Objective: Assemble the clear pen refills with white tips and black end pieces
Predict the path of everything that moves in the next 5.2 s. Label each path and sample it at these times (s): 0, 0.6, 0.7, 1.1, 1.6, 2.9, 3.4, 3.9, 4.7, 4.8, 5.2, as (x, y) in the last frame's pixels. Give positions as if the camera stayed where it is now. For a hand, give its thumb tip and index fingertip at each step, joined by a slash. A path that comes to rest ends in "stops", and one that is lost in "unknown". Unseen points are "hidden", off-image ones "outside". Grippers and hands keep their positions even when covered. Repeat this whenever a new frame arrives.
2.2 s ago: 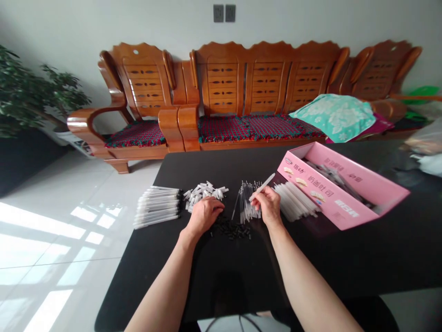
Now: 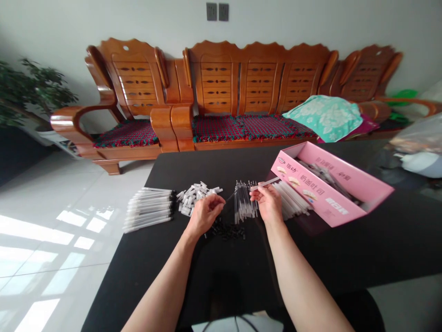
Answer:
translucent pen barrel: (265, 184) (262, 184) (257, 184) (251, 188) (253, 188) (248, 189) (249, 189) (248, 190) stops
left hand: (223, 205)/(225, 205) (227, 209)/(229, 208) (228, 208)/(229, 208) (235, 211)/(232, 207) (215, 202)/(218, 202) (212, 197)/(216, 189) (216, 210)/(219, 209) (226, 203)/(227, 202) (230, 204)/(226, 204) stops
right hand: (258, 188)/(260, 185) (256, 188)/(257, 186) (252, 190)/(253, 188) (246, 195)/(247, 192) (250, 194)/(249, 191) (245, 196)/(244, 193) (245, 196)/(245, 193) (244, 196)/(244, 193) (240, 197)/(242, 194) stops

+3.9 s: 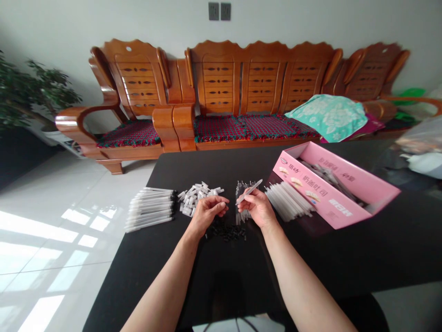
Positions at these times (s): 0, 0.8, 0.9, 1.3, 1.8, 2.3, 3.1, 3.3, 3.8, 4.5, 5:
right hand: (245, 196)/(246, 194) (241, 198)/(243, 195) (241, 198)/(243, 195) (240, 198)/(242, 197) (239, 198)/(241, 197) (239, 197)/(240, 201) stops

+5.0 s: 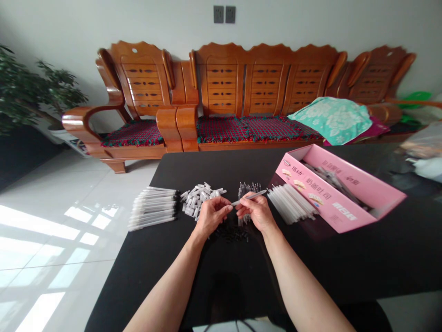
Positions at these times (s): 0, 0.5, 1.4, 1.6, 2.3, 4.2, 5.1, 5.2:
translucent pen barrel: (251, 196) (251, 196) (243, 194) (237, 197) (256, 197) (263, 192) (237, 198) (237, 197)
small black end piece: (231, 205) (231, 205) (242, 214) (243, 217) (255, 212) hidden hidden hidden
white pen tip cap: hidden hidden hidden (202, 195) hidden (223, 188) (220, 200) (221, 200)
left hand: (233, 205)/(231, 207) (232, 203)/(231, 206) (198, 193)/(201, 189) (204, 196)/(205, 190) unknown
right hand: (242, 199)/(242, 203) (241, 199)/(242, 202) (243, 201)/(238, 196) (241, 205)/(237, 187) (257, 201)/(248, 194) (266, 197)/(258, 189) (249, 193)/(243, 192) (248, 193)/(243, 193)

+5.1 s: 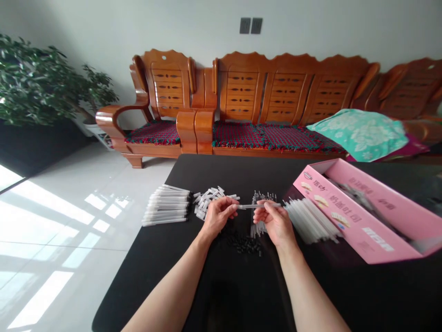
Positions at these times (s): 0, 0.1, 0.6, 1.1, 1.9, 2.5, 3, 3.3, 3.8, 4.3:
white pen tip cap: (234, 207) (236, 207) (244, 211) hidden hidden hidden hidden hidden hidden hidden
translucent pen barrel: hidden hidden hidden hidden hidden hidden hidden hidden (290, 204) (261, 211)
left hand: (238, 205)/(239, 205) (239, 206)/(240, 206) (246, 211)/(248, 211) (241, 207)/(245, 206) (148, 193)/(153, 191) (146, 194)/(149, 189) (205, 193)/(207, 190) (215, 205)/(217, 207) (221, 212)/(221, 212) (232, 203)/(233, 202)
right hand: (266, 203)/(260, 202) (265, 203)/(259, 203) (267, 204)/(262, 205) (266, 204)/(260, 201) (282, 201)/(276, 197) (293, 207)/(290, 206) (288, 217)/(292, 220) (288, 217)/(291, 221) (288, 205)/(288, 207) (269, 207)/(267, 206)

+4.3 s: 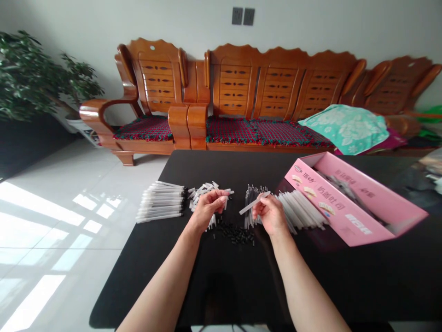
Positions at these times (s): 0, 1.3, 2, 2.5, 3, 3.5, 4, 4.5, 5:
translucent pen barrel: (254, 203) (268, 198) (274, 195) (267, 197) (263, 200) (268, 205) (263, 204) (261, 203) (258, 199)
left hand: (226, 197)/(228, 196) (232, 207)/(231, 209) (232, 207)/(232, 208) (234, 207)/(237, 207) (228, 203)/(232, 201) (228, 220)/(230, 219) (235, 209)/(235, 207) (243, 210)/(240, 209) (243, 210)/(239, 209)
right hand: (262, 199)/(260, 199) (276, 195)/(275, 197) (282, 193)/(282, 195) (271, 194)/(272, 195) (268, 195)/(265, 193) (266, 197)/(263, 191) (263, 197)/(261, 191) (264, 196)/(263, 191) (262, 197)/(265, 194)

